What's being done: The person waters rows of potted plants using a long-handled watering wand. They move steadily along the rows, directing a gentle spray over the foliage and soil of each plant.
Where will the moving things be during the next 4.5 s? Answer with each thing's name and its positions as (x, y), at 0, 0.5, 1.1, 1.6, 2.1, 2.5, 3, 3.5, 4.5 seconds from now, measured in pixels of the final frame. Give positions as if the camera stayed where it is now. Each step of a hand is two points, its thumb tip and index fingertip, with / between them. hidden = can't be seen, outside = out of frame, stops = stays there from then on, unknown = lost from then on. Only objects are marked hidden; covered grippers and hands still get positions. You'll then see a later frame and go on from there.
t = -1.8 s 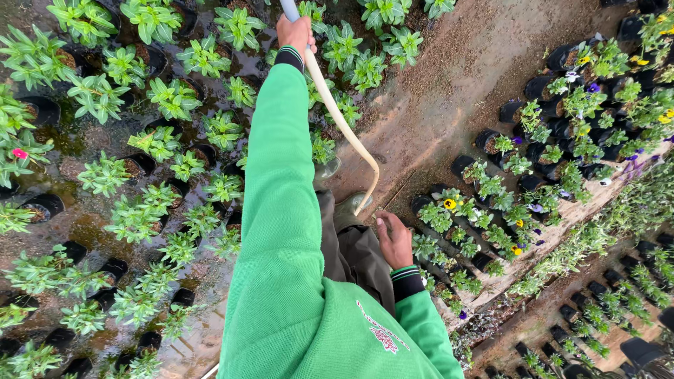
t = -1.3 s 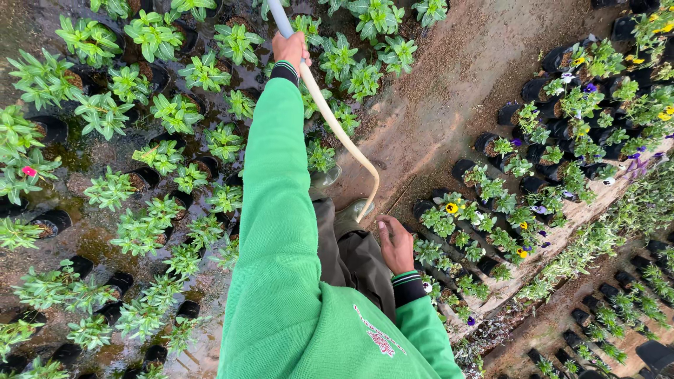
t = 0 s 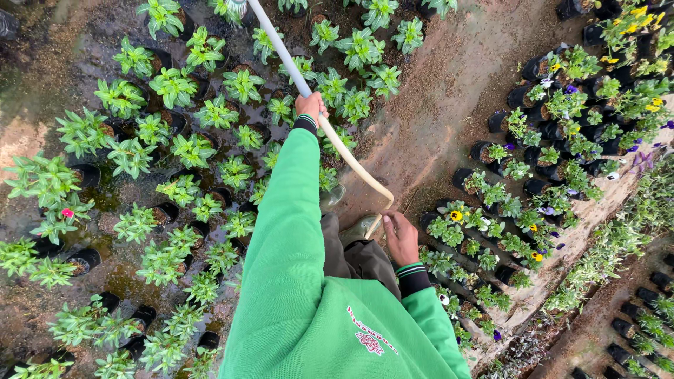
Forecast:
grey watering wand: (275, 38) (275, 40) (287, 62) (288, 82) (287, 80) (307, 85) (319, 103) (322, 115) (365, 136)
cream garden hose: (365, 176) (365, 177) (352, 190) (348, 194) (352, 194) (369, 208) (373, 214) (371, 207) (447, 260)
left hand: (319, 94)/(314, 97) (321, 97)/(316, 100) (328, 123)/(322, 124) (327, 130)/(322, 132) (326, 127)/(322, 131) (348, 139)/(343, 142) (357, 156)/(353, 157) (358, 163)/(353, 166) (361, 171)/(361, 171)
right hand: (385, 217)/(384, 213) (384, 220)/(382, 217) (366, 208)/(365, 204) (365, 216)/(364, 211) (370, 217)/(370, 214) (390, 214)/(390, 208) (396, 216)/(396, 211) (385, 213)/(383, 209) (392, 188)/(406, 192)

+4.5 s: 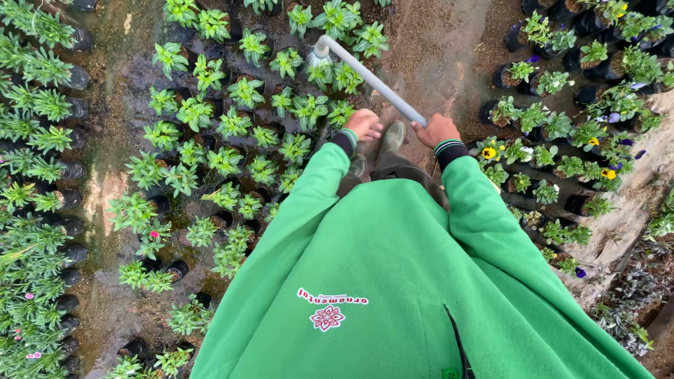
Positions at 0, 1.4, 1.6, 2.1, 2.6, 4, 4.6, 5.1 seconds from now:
grey watering wand: (373, 80) (401, 89) (414, 93) (415, 101) (415, 97) outside (336, 62) (289, 135)
cream garden hose: (495, 186) (522, 189) (527, 195) (522, 197) (519, 203) (479, 110) (536, 118) (459, 133)
left hand: (378, 117)/(379, 118) (356, 123)/(359, 123) (354, 120)/(358, 119) (373, 124)/(375, 125) (430, 126)/(428, 134) (400, 34)/(393, 33) (403, 57)/(413, 61) (337, 110)/(343, 107)
right hand: (413, 125)/(433, 127) (446, 130)/(463, 131) (455, 135)/(473, 140) (453, 139)/(470, 143) (451, 139)/(469, 145) (469, 138)/(481, 145) (552, 91)/(572, 92) (478, 95)/(499, 96)

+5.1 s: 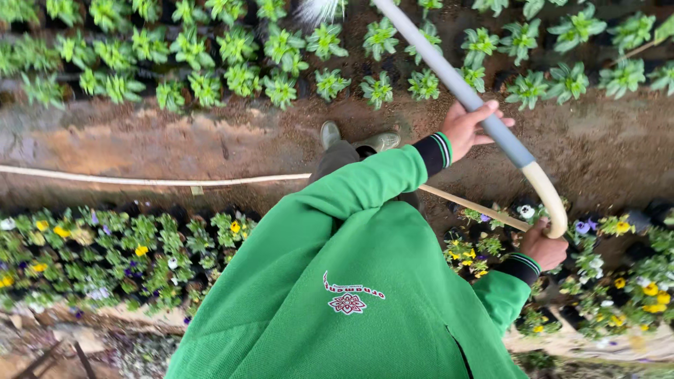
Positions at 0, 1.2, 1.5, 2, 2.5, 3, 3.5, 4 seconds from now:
grey watering wand: (434, 61) (390, 49) (401, 55) (379, 63) (386, 66) (390, 61) (381, 26) (376, 13)
cream garden hose: (495, 215) (272, 181) (289, 184) (304, 212) (310, 223) (307, 221) (301, 210) (306, 211)
left hand: (492, 103)/(494, 106) (442, 46)/(448, 58) (417, 68)/(422, 69) (387, 127)/(390, 123) (394, 123)/(397, 119) (395, 124)/(396, 120) (389, 128)/(390, 123) (387, 132)/(388, 127)
right hand: (543, 215)/(547, 231) (466, 62)/(475, 58) (468, 66)/(465, 63) (437, 69)/(455, 59) (443, 76)/(462, 64) (445, 71)/(465, 59) (431, 43)/(450, 33) (420, 28)/(440, 15)

